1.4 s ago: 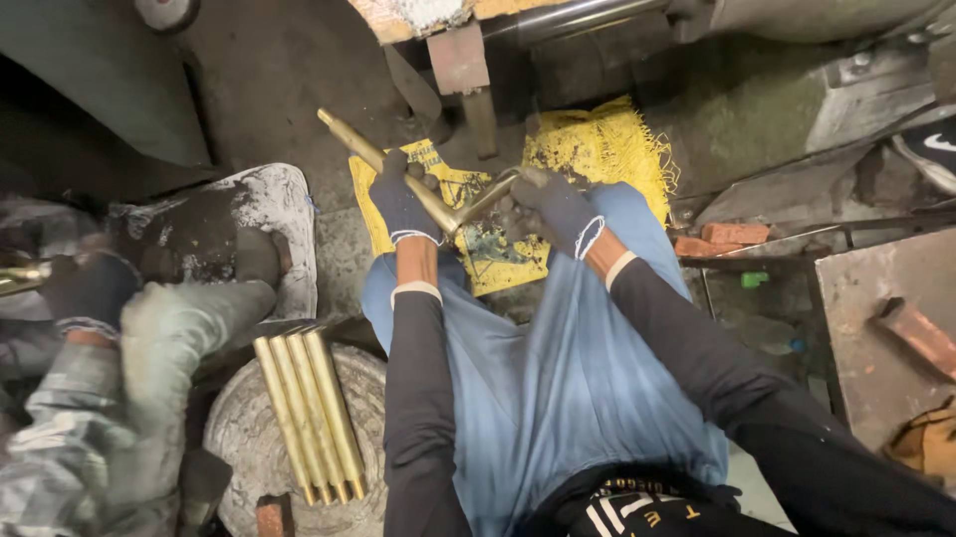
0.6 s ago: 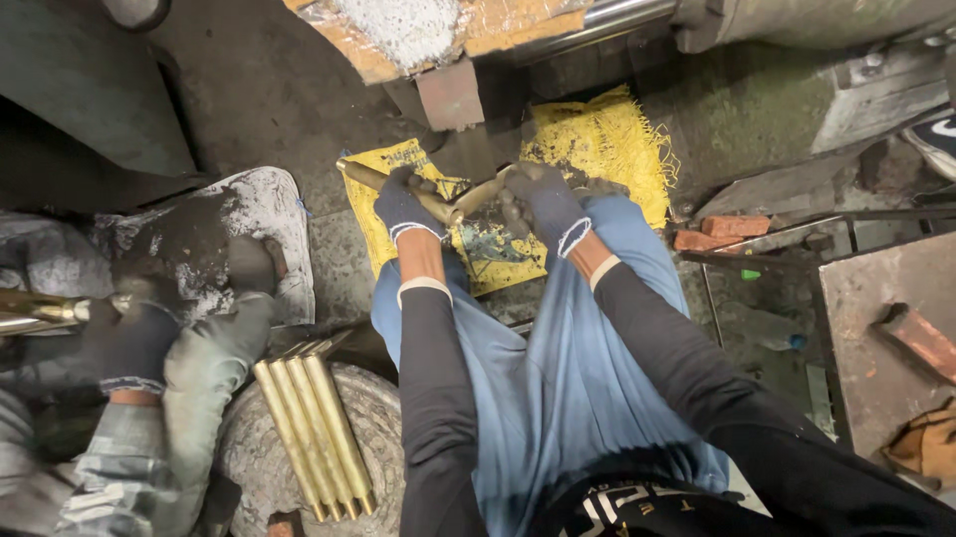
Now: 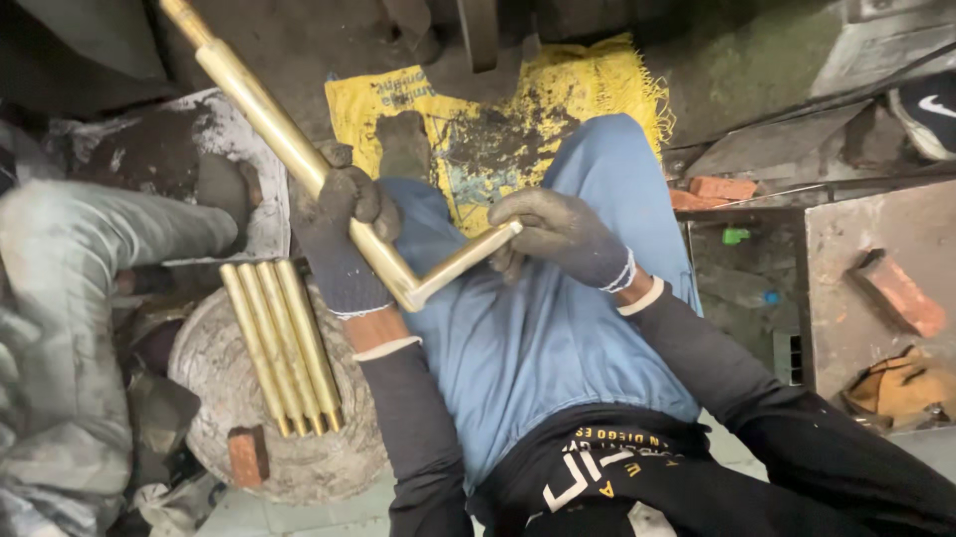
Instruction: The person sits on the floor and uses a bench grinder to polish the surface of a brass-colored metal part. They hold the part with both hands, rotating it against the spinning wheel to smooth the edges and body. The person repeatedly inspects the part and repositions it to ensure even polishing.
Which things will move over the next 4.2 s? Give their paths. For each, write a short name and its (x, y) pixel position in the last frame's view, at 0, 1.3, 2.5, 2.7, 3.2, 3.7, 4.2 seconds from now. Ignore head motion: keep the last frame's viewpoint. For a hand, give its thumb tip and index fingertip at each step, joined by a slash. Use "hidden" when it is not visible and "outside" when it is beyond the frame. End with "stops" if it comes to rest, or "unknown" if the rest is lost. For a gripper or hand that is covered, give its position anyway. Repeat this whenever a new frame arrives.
L-shaped brass rod: (317, 176) (372, 93) (355, 217) (344, 191) (372, 84) (383, 97) (382, 104)
left hand: (345, 173)/(344, 157) (371, 63)/(376, 75) (372, 220)/(379, 191) (360, 195)/(371, 170) (384, 59)/(386, 63) (394, 76)/(393, 82) (392, 82)/(391, 91)
right hand: (516, 235)/(496, 219) (479, 110)/(486, 115) (576, 290)/(555, 271) (558, 259)/(539, 244) (502, 82)/(489, 92) (496, 89)/(491, 94) (493, 93)/(492, 98)

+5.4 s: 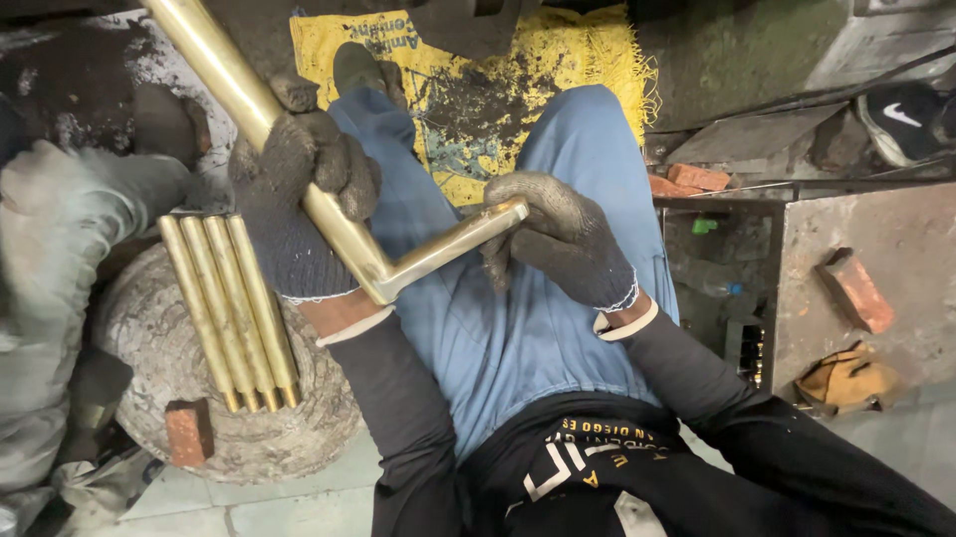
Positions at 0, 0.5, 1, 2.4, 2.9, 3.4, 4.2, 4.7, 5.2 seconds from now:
L-shaped brass rod: (281, 149) (327, 73) (349, 42) (389, 125) (342, 203) (341, 196) (359, 59) (354, 62) (365, 107)
long orange polishing compound bar: (857, 292) (857, 292) (857, 292) (857, 292) (857, 292) (857, 292) (674, 84) (495, 89) (799, 196)
left hand: (299, 144)/(294, 116) (342, 29)/(337, 38) (355, 13)/(364, 26) (411, 91)/(406, 95) (365, 185)/(361, 148) (363, 173)/(354, 139) (391, 45)/(381, 45) (395, 50)/(392, 46) (386, 88)/(369, 86)
right hand: (515, 244)/(493, 195) (497, 122)/(475, 111) (480, 54)/(465, 58) (564, 243)/(550, 209) (573, 281)/(552, 233) (775, 205)/(806, 169) (649, 91)/(632, 56) (476, 66)/(478, 41) (860, 167)/(821, 177)

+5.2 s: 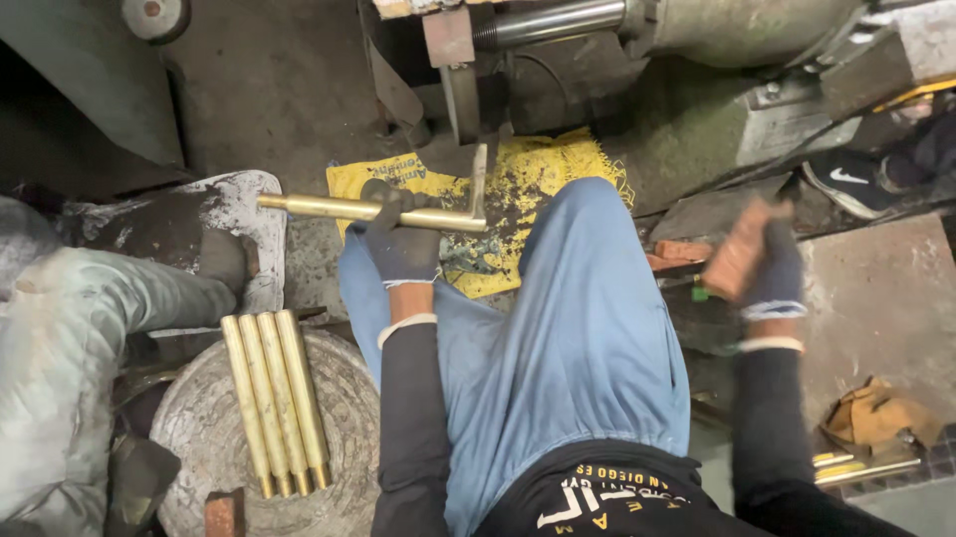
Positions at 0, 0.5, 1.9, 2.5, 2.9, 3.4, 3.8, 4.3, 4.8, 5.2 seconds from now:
L-shaped brass rod: (385, 213) (436, 288) (383, 218) (383, 216) (385, 219) (392, 220) (389, 221) (378, 248) (395, 312) (399, 342)
long orange polishing compound bar: (744, 248) (815, 356) stops
left hand: (399, 199)/(387, 200) (446, 281)/(442, 281) (279, 204)/(302, 224) (283, 200)/(306, 226) (287, 202)/(306, 225) (293, 203)/(313, 226) (296, 204)/(313, 225) (286, 211)/(294, 238) (258, 319)/(285, 325) (231, 375)/(264, 338)
right hand: (772, 214)/(750, 228) (603, 230)/(583, 228) (483, 145)/(450, 147) (481, 145)/(450, 146) (482, 153)/(461, 153) (481, 162)/(456, 162) (474, 173)/(453, 180) (497, 184)/(475, 185) (545, 209)/(504, 199) (547, 224)/(503, 222)

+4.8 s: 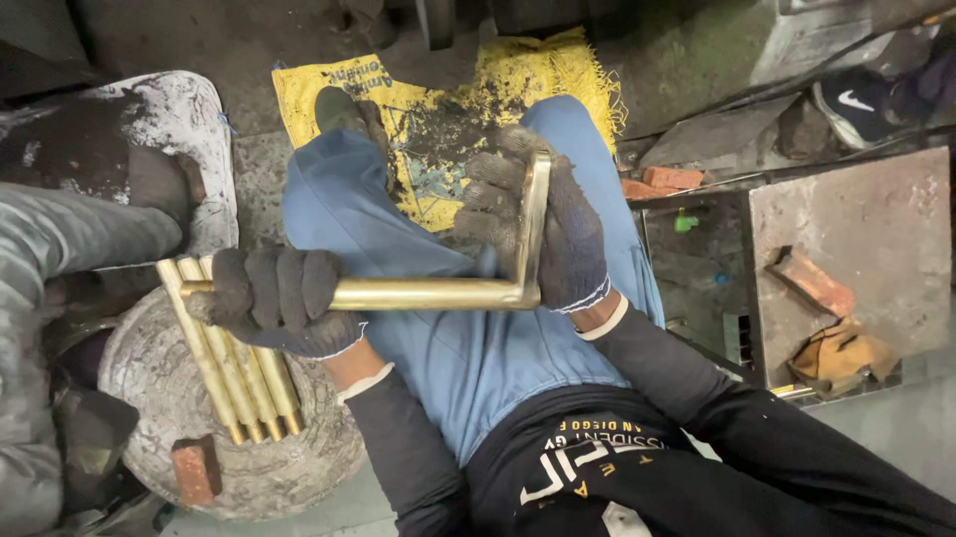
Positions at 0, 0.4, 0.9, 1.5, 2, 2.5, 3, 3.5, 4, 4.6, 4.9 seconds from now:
L-shaped brass rod: (381, 294) (390, 336) (326, 138) (307, 92) (281, 128) (229, 256) (237, 260) (326, 122) (333, 97) (322, 95) (274, 120)
left hand: (203, 312)/(241, 313) (181, 387)/(216, 338) (274, 80)/(307, 110) (269, 30)/(299, 64) (209, 82)/(263, 84) (134, 262)/(216, 279) (125, 301)/(233, 210) (357, 100)/(352, 110) (347, 73)/(344, 87) (340, 70)/(341, 90) (283, 97)/(277, 110)
right hand: (567, 158)/(511, 138) (569, 180)/(513, 176) (475, 51)/(420, 62) (464, 41)/(413, 44) (484, 86)/(435, 112) (489, 272)/(468, 255) (484, 262)/(473, 240) (481, 142)/(462, 148) (449, 89)/(443, 94) (438, 108)/(443, 116) (416, 117)/(401, 118)

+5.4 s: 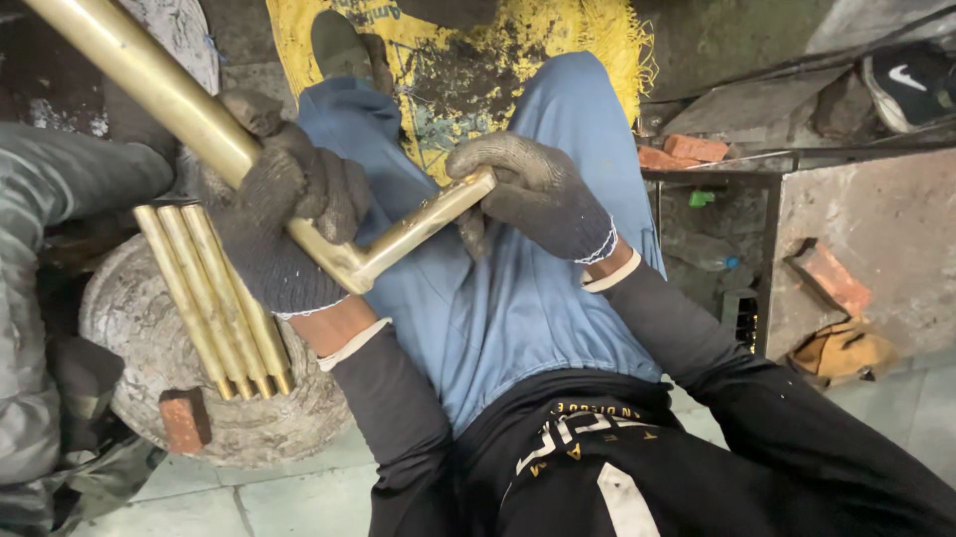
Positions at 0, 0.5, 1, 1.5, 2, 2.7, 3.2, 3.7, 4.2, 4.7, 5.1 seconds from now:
L-shaped brass rod: (239, 161) (308, 72) (335, 28) (354, 31) (441, 41) (307, 144) (287, 175) (268, 123) (275, 88) (359, 10) (359, 30)
left hand: (289, 168)/(268, 128) (338, 48)/(333, 68) (359, 2)/(361, 16) outside/(343, 8) (350, 5)/(357, 7) (343, 158)/(332, 100) (327, 185)/(298, 126) (302, 142)/(292, 105) (327, 111)/(307, 73) outside outside
right hand: (483, 198)/(458, 167) (500, 104)/(468, 90) (476, 33)/(468, 35) (462, 42)/(458, 45) (517, 16)/(500, 20) (526, 223)/(514, 181) (501, 234)/(500, 155) (486, 201)/(489, 125) (496, 152)/(493, 91) (485, 20)/(481, 32) (481, 45)/(476, 46)

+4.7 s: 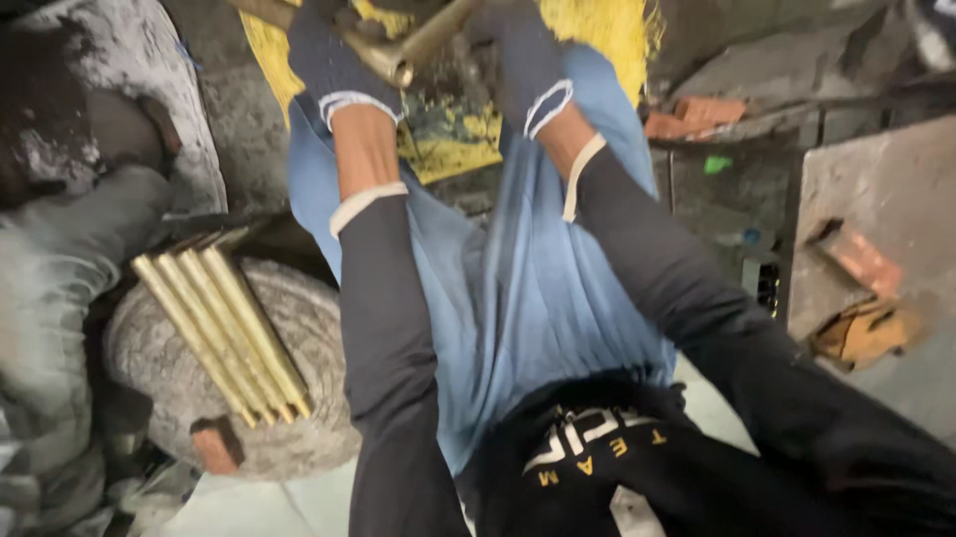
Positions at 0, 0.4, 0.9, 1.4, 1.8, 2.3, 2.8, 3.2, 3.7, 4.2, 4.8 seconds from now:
L-shaped brass rod: (332, 33) (336, 50) (326, 47) (262, 59) (221, 207) (215, 266) (246, 320) (367, 162) (336, 88) (320, 87) (345, 84)
left hand: outside/(329, 10) (330, 5)/(330, 10) (322, 6)/(325, 17) (285, 16)/(284, 51) (326, 241)/(293, 202) (324, 289)/(289, 239) (263, 344)/(289, 293) (272, 126)/(300, 143) (244, 38)/(276, 81) (230, 37)/(257, 57) (248, 23)/(254, 6)
right hand: (473, 24)/(470, 38) (473, 38)/(467, 41) (471, 51)/(466, 37) (466, 76)/(442, 63) (540, 234)/(510, 187) (554, 270)/(521, 218) (614, 145)/(549, 172) outside/(436, 22) outside outside outside

